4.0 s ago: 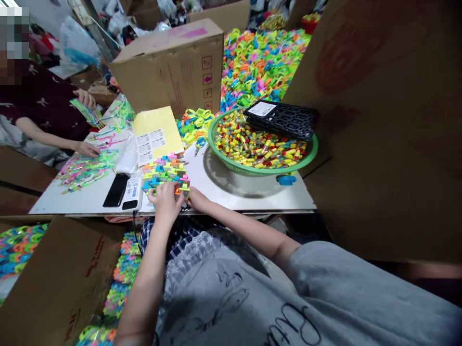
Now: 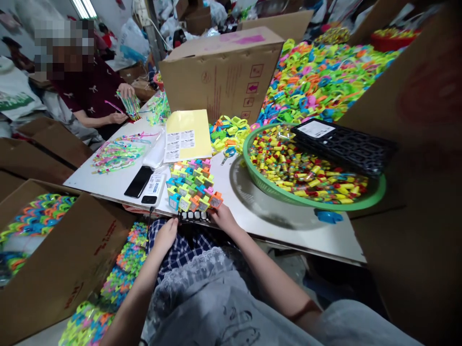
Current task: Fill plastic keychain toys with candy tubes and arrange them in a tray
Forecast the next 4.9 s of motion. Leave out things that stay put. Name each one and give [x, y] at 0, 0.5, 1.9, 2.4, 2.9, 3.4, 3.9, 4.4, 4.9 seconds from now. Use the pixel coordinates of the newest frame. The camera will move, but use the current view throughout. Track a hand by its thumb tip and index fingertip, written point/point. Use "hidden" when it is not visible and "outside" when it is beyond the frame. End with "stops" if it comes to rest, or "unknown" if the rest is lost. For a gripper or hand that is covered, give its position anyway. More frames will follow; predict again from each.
black tray of colorful keychain toys: [191, 189] [189, 190] [188, 191] [182, 188] stops
orange keychain toy: [216, 200] [213, 202] [206, 184] stops
green keychain toy: hidden hidden hidden hidden [233, 181] [193, 226] [183, 212] stops
left hand: [177, 219]/[179, 227] [177, 219]/[181, 228] [184, 219]/[188, 230] [189, 213]/[193, 227] [194, 223]/[197, 228] [196, 231]/[196, 228] [190, 216]/[189, 216] stops

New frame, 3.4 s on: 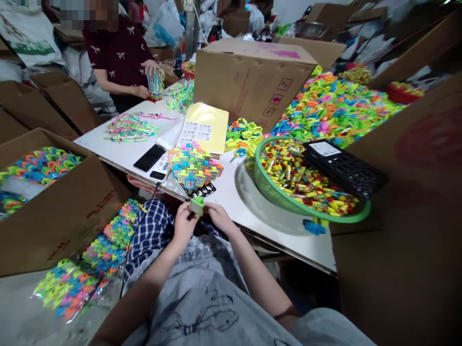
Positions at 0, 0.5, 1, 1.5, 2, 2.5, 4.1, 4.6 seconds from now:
green keychain toy: [196, 206] [190, 191] [192, 193] [191, 194] [188, 193] [190, 195] [192, 190] [191, 190]
blue keychain toy: [240, 153] [240, 153] [240, 153] [240, 153] [240, 153] [240, 153] [237, 159] [223, 186]
left hand: [199, 209]/[199, 207] [196, 196]/[194, 196] [196, 198]/[195, 198] [195, 198]/[194, 198] stops
right hand: [209, 207]/[200, 207] [215, 199]/[214, 184] stops

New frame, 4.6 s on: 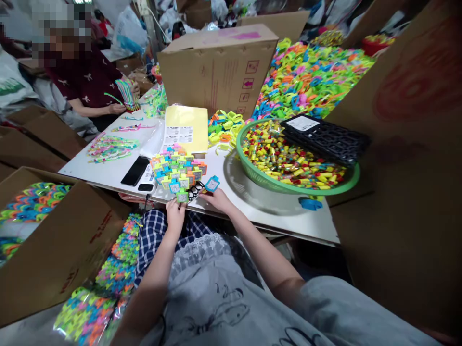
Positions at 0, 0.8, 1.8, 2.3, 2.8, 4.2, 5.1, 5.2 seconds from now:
black tray of colorful keychain toys: [178, 174] [178, 174] [179, 175] [180, 176] [179, 175] [178, 181] [205, 174] [205, 173]
green keychain toy: [182, 196] [181, 197] [174, 206] [173, 203] [169, 202] [175, 209] hidden hidden
blue keychain toy: [212, 185] [194, 190] [188, 194] [188, 196] [188, 196] [188, 196] hidden hidden
left hand: [185, 201]/[186, 202] [185, 201]/[185, 203] [178, 207]/[178, 210] [182, 206]/[178, 204] [178, 205]/[175, 202] [184, 210]/[171, 204] [200, 203]/[196, 192] [200, 203]/[196, 192]
right hand: [200, 194]/[200, 193] [187, 197]/[184, 197] [182, 205]/[184, 205] [189, 208]/[187, 203] [194, 164]/[193, 163] [210, 202]/[209, 199] [211, 195]/[211, 194] [211, 195]/[210, 195]

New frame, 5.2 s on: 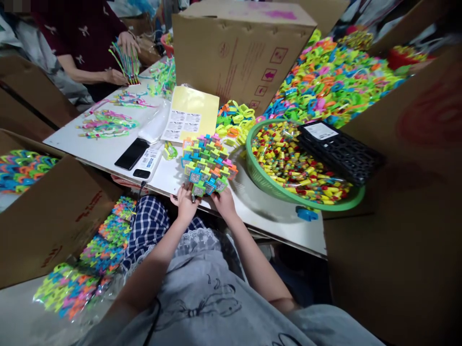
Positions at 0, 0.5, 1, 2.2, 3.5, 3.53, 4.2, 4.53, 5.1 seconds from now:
green keychain toy: [221, 184] [221, 185] [215, 186] hidden [218, 203] [224, 200] [229, 187] [218, 193] [197, 206]
yellow keychain toy: [170, 151] [170, 151] [170, 151] [174, 151] [226, 204] [231, 203] [234, 194] [239, 197] [250, 202]
left hand: [197, 197]/[194, 185] [198, 197]/[195, 185] [193, 196]/[190, 184] [175, 154]/[179, 148] [178, 210]/[180, 203] [178, 208]/[180, 201] [189, 212]/[196, 214] [208, 210]/[210, 201] [199, 220]/[199, 220]
right hand: [210, 191]/[209, 190] [210, 192]/[208, 188] [204, 195]/[202, 189] [205, 196]/[204, 194] [208, 208]/[207, 205] [213, 204]/[212, 202] [220, 194]/[220, 189] unknown

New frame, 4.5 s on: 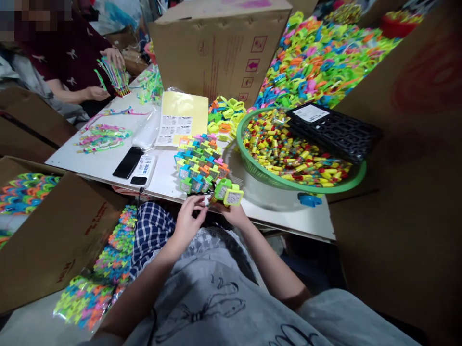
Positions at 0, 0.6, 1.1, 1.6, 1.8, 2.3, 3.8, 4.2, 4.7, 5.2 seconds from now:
black tray of colorful keychain toys: [200, 165] [200, 165] [200, 165] [200, 165] [200, 165] [198, 165] [205, 154] stops
green keychain toy: [214, 192] [194, 207] [211, 200] [212, 193] [226, 199] [220, 183] [216, 180] stops
yellow keychain toy: [235, 192] [245, 197] [237, 190] [230, 181] stops
left hand: [204, 209]/[205, 200] [198, 221]/[198, 221] [211, 214]/[210, 215] [214, 215]/[214, 214] [217, 217]/[219, 216] [185, 197]/[183, 195] [217, 181]/[210, 181] [218, 180]/[211, 181] stops

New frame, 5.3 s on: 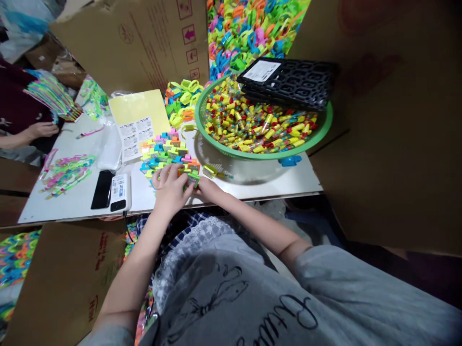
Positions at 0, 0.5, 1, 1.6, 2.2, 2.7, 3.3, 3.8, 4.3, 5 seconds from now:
black tray of colorful keychain toys: [167, 161] [169, 168] [166, 169] [163, 180] [177, 168] [178, 169] [166, 177] [169, 167] [164, 165] [177, 168]
green keychain toy: [193, 177] hidden hidden hidden hidden hidden hidden hidden [186, 185] [186, 185]
yellow keychain toy: [209, 171] [209, 171] [209, 171] [209, 171] [224, 164] [211, 176] [207, 176] [203, 180] [212, 184] [208, 182]
left hand: [193, 184]/[190, 183] [190, 178]/[195, 175] [189, 181]/[192, 181] [129, 207]/[128, 197] [172, 205]/[171, 202] [174, 203]/[174, 204] [161, 215]/[166, 211] [195, 189]/[197, 175] [171, 190]/[174, 171] [167, 205]/[166, 204]
right hand: [188, 188]/[187, 188] [185, 191]/[185, 189] [185, 192]/[184, 191] [198, 191]/[199, 187] [217, 183]/[218, 181] [195, 189]/[199, 187] [196, 190]/[195, 182] [194, 191]/[189, 188] [196, 191]/[196, 189] [193, 192]/[190, 185]

